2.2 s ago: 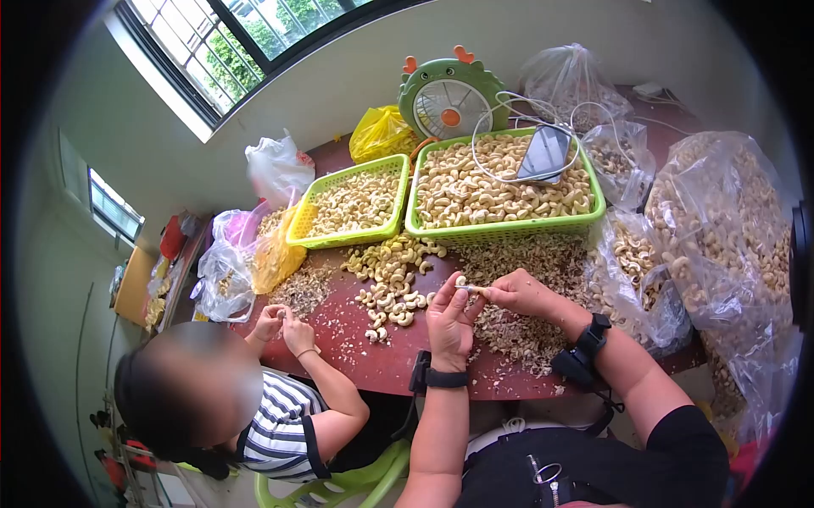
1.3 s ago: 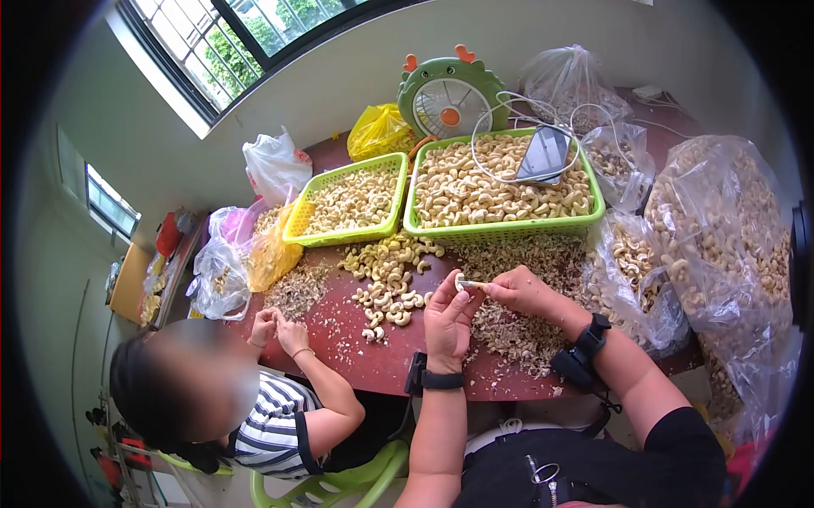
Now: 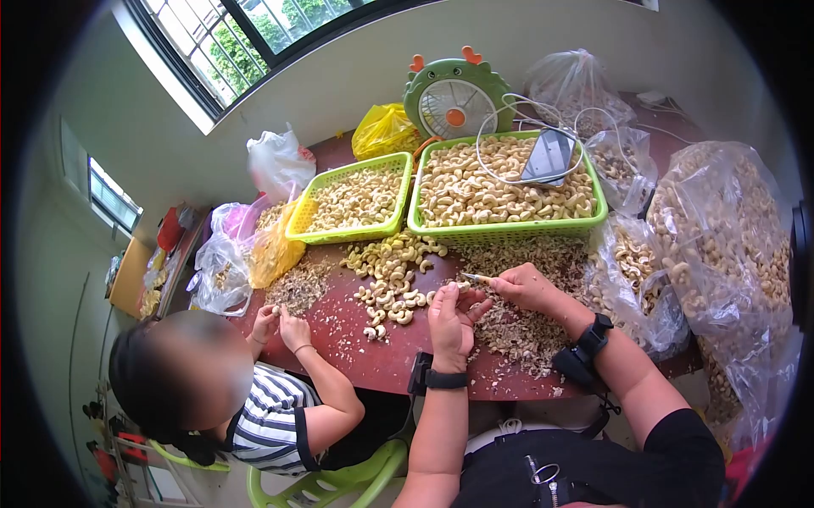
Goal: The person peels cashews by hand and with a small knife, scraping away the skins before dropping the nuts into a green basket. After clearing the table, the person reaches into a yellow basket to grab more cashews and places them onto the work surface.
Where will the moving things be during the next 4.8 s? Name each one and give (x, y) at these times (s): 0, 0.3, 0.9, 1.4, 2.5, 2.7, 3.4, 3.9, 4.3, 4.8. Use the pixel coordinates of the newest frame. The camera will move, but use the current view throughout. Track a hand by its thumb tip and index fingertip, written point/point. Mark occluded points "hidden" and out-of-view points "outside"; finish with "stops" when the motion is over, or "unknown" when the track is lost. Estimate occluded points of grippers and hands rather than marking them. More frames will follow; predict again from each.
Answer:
cashew nut: (454, 287) (463, 290) (463, 280) (462, 278) (468, 278) (468, 277) (469, 284) (469, 288) stops
right hand: (492, 281)/(511, 299) (490, 284)/(507, 301) (488, 288)/(504, 302) (488, 291)/(504, 306) (493, 285)/(508, 302) (492, 288)/(503, 302) (492, 289)/(504, 303) (490, 293)/(495, 301) stops

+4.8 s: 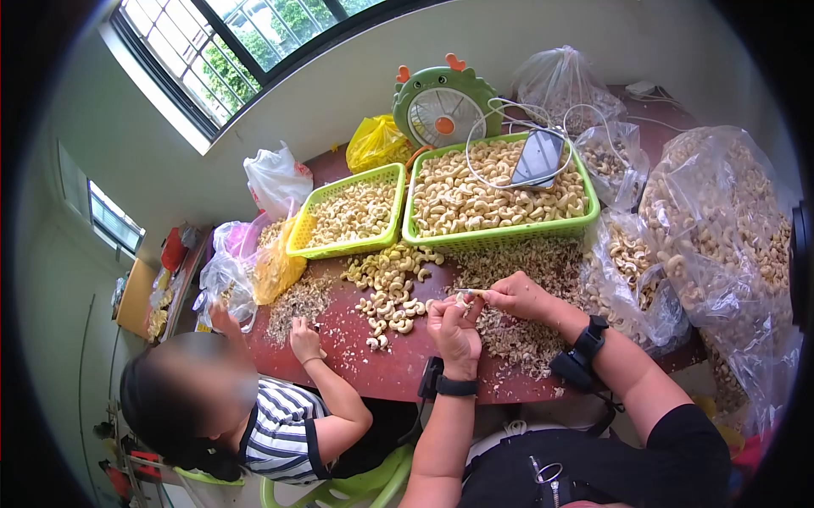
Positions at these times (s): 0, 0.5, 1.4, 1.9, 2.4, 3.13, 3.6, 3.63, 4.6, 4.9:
left hand: (458, 303)/(453, 303) (460, 296)/(456, 289) (459, 298)/(456, 289) (461, 299)/(456, 288) (458, 298)/(455, 292) (462, 298)/(450, 281) stops

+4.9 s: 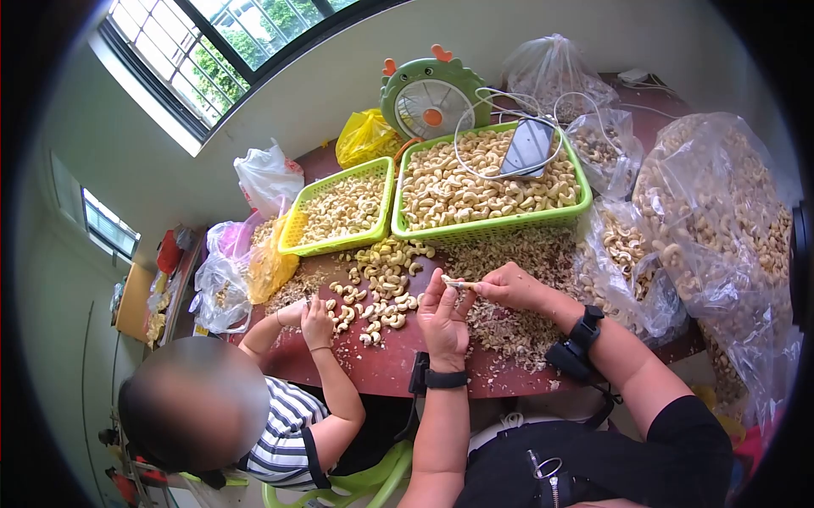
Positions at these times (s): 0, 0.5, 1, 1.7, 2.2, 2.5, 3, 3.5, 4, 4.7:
small peeling knife: (464, 284) (466, 281) (479, 256) (488, 249) (485, 255) (488, 256) (488, 256) (489, 258) (487, 257) (493, 254)
cashew nut: (449, 281) (449, 278) (431, 291) hidden hidden hidden (445, 279) (444, 271) (438, 266) hidden
left hand: (452, 291)/(442, 273) (443, 290)/(443, 274) (436, 305)/(428, 293) (437, 266)/(434, 261) (391, 284)/(386, 278) (454, 296)/(450, 285) (439, 277)/(442, 267) (441, 277)/(436, 256) (432, 271)/(433, 256) (333, 195)/(303, 187)
right hand: (477, 287)/(491, 300) (477, 285)/(493, 300) (491, 260)/(506, 276) (499, 254)/(518, 266) stops

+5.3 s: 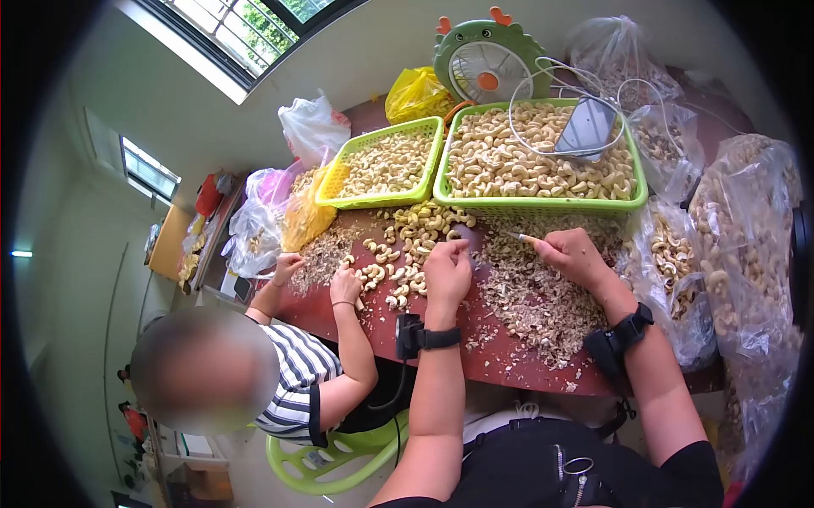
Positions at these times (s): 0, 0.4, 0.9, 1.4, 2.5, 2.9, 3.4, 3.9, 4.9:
small peeling knife: (527, 239) (527, 238) (529, 239) (528, 241) (524, 245) (524, 243) (518, 247) (515, 249) (511, 251)
cashew nut: (454, 236) (468, 238) (466, 239) (426, 244) hidden hidden hidden hidden hidden
cashew nut: hidden hidden hidden hidden hidden (479, 249) (503, 245) (500, 244) (496, 244)
left hand: (467, 252)/(467, 247) (458, 244)/(460, 245) (457, 244)/(462, 229) (438, 251)/(409, 232) (452, 271)/(447, 268) (478, 255)/(475, 246) (496, 249)/(495, 239) stops
right hand: (538, 246)/(553, 257) (538, 245)/(552, 258) (539, 245)/(554, 260) (539, 249)/(553, 261) (535, 251)/(550, 264) (534, 250)/(550, 261) (529, 254)/(546, 266) (528, 255)/(544, 267) (523, 257)/(537, 274)

